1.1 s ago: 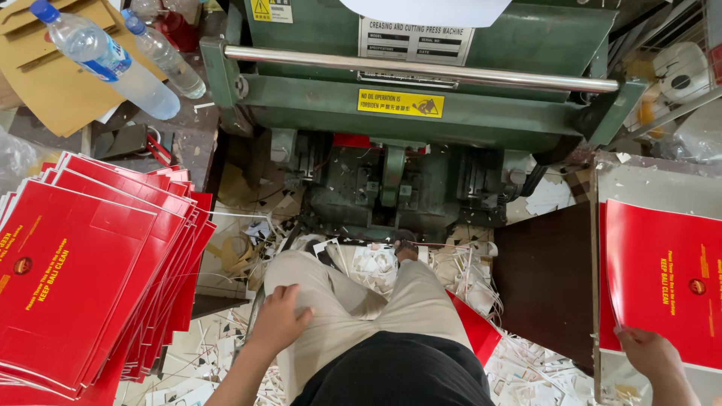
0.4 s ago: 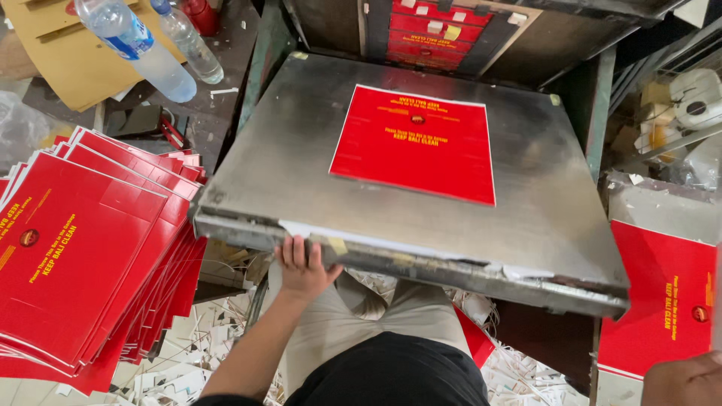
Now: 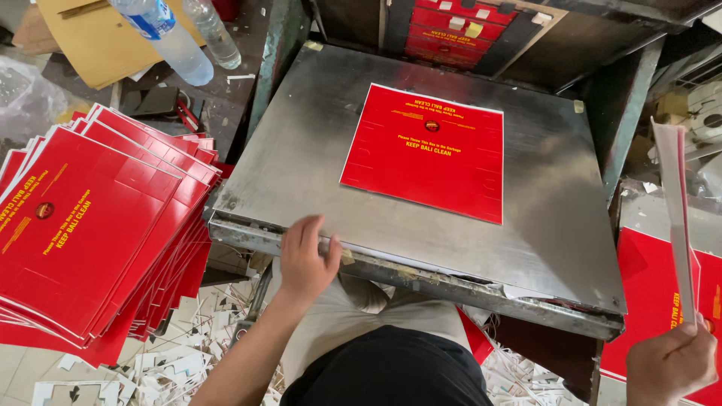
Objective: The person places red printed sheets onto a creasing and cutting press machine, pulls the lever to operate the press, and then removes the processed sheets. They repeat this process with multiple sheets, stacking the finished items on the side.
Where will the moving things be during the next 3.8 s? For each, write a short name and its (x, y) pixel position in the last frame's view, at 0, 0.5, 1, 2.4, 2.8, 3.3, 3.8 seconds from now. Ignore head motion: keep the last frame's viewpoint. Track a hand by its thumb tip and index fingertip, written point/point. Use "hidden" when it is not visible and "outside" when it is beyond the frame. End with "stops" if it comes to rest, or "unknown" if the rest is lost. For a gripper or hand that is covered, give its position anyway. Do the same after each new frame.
red printed sheet: (426, 152) (409, 151) (64, 213) (71, 240) stops
red printed sheet: (675, 220) (563, 159) (428, 151) (425, 148) (445, 98) hidden hidden
red printed sheet: (666, 302) (666, 302) (666, 302) (666, 302) (666, 302) (678, 320) (721, 326)
left hand: (336, 242)/(324, 226) (334, 185)/(338, 192) (48, 325)/(55, 345) (235, 352)/(225, 345) (329, 325)/(316, 300) (334, 318)/(325, 294) (375, 257)/(371, 237)
right hand: (699, 332)/(692, 324) (619, 283)/(616, 265) (485, 227)/(490, 199) (476, 228)/(479, 199) (578, 239)/(609, 216) (596, 350)/(616, 357) (687, 372)/(668, 383)

